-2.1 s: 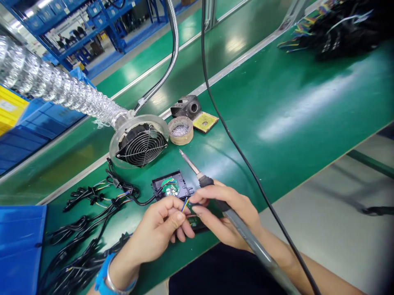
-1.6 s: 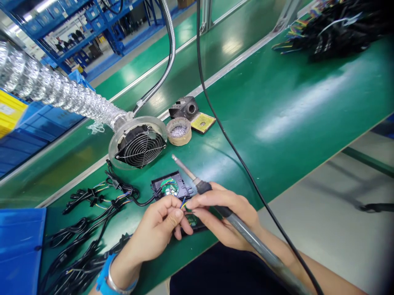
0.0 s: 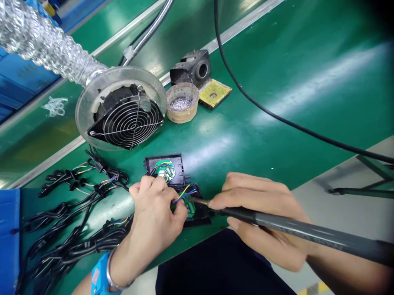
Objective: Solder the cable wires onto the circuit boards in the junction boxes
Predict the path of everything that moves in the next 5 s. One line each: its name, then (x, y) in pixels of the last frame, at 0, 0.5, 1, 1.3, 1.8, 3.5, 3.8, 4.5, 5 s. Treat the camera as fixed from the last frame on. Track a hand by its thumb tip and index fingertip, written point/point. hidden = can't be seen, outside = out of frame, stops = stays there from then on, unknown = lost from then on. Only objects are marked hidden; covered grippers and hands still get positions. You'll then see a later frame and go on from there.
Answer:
soldering iron: (280, 225) (285, 227) (289, 229) (278, 225) (298, 230) (226, 219) (315, 225) (276, 231) (278, 234)
left hand: (179, 200)/(176, 208) (179, 198)/(176, 207) (179, 199)/(176, 208) (178, 199)/(175, 208) (178, 199)/(176, 208) (182, 195)/(185, 199) (181, 195)/(179, 202) stops
right hand: (232, 214)/(212, 211) (241, 217)/(222, 216) (246, 219)/(226, 216) (234, 215)/(215, 214) (257, 221)/(238, 222) (200, 198)/(190, 192) (281, 221)/(256, 193) (237, 216)/(216, 211) (238, 218)/(218, 213)

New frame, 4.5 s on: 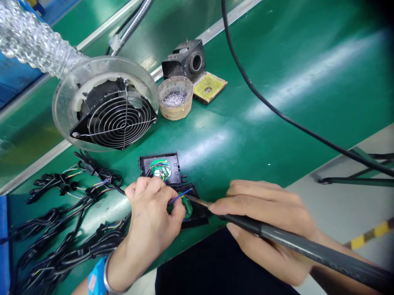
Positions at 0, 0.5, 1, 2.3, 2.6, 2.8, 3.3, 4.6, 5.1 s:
soldering iron: (277, 235) (279, 238) (308, 218) (220, 229) (262, 235) (320, 273) (276, 261) (304, 248) (229, 228)
left hand: (176, 197)/(176, 203) (176, 197)/(175, 204) (176, 196)/(176, 204) (177, 201)/(181, 203) (178, 197)/(180, 203) (178, 197)/(180, 203) (177, 197)/(180, 203) (177, 197)/(180, 204) (181, 202)/(184, 199)
right hand: (235, 219)/(213, 215) (237, 221)/(215, 217) (251, 195)/(248, 169) (197, 207)/(182, 200) (231, 212)/(215, 202) (265, 248)/(237, 222) (241, 237)/(219, 229) (260, 224)/(244, 209) (201, 198)/(188, 196)

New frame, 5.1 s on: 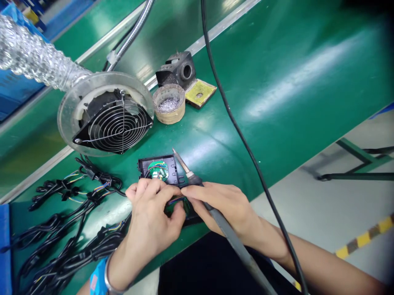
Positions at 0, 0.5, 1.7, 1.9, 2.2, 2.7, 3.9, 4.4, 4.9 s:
soldering iron: (222, 222) (219, 222) (276, 270) (265, 267) (264, 265) (256, 275) (206, 65) (198, 77) (212, 81)
black junction box with circuit board and cables: (186, 208) (188, 210) (185, 207) (185, 208) (185, 208) (185, 207) hidden hidden (175, 218)
right hand: (196, 196)/(183, 194) (195, 199)/(182, 193) (242, 247)/(221, 234) (234, 242)/(214, 232) (234, 241)/(216, 232) (234, 252)/(216, 245) (185, 57)/(186, 47) (180, 73)/(183, 62) (183, 190)/(174, 167)

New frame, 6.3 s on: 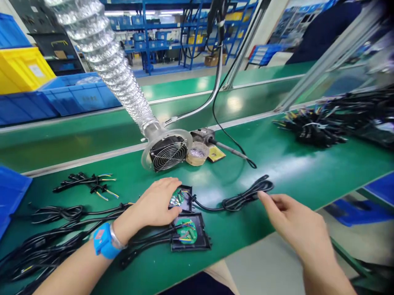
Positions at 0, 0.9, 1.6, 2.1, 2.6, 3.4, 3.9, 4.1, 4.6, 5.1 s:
black junction box with circuit board and cables: (188, 233) (188, 233) (188, 233) (188, 233) (188, 233) (188, 233) (188, 233) (188, 233) (201, 231) (200, 241)
black junction box with circuit board and cables: (179, 199) (181, 199) (180, 198) (177, 196) (171, 201) (171, 201) (176, 198) stops
left hand: (177, 209)/(180, 184) (178, 206)/(185, 192) (180, 205)/(188, 193) (181, 208)/(188, 192) (162, 225)/(162, 220) (152, 200)/(153, 206) (166, 211)/(169, 195) (180, 218)/(177, 201) (92, 245)/(105, 235) (111, 257)/(114, 243)

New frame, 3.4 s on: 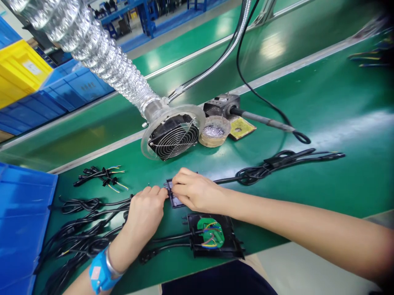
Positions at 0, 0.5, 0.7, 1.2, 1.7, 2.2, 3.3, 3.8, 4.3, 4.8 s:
black junction box with circuit board and cables: (212, 234) (212, 234) (212, 234) (218, 224) (215, 235) (214, 228) (202, 229) (225, 246) (216, 216) (214, 220)
left hand: (160, 192)/(163, 198) (175, 206)/(177, 187) (191, 212)/(188, 192) (100, 245)/(111, 235) (126, 248)/(127, 234) (209, 257)/(212, 224) (118, 247)/(122, 232) unknown
right hand: (174, 191)/(177, 197) (189, 190)/(183, 185) (189, 195)/(184, 188) (157, 250)/(163, 247) (166, 259)/(168, 264) (284, 245)/(291, 263) (230, 268)/(217, 276) outside/(213, 265) (331, 164)/(300, 182) (334, 209)/(323, 196)

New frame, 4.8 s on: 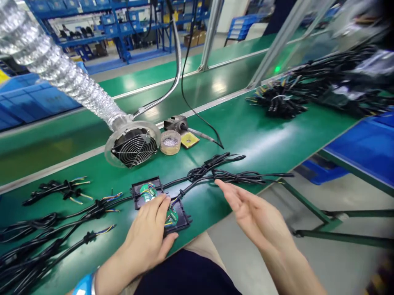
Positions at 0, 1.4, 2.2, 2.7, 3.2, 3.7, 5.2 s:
black junction box with circuit board and cables: (172, 217) (168, 215) (166, 219) (162, 223) (161, 220) (166, 219) outside
black junction box with circuit board and cables: (148, 193) (148, 193) (148, 193) (148, 193) (148, 193) (148, 193) outside
right hand: (233, 190)/(228, 183) (183, 208)/(185, 210) (185, 201)/(180, 209) (152, 231)/(145, 232) (148, 227)/(153, 238) (176, 210)/(169, 210) outside

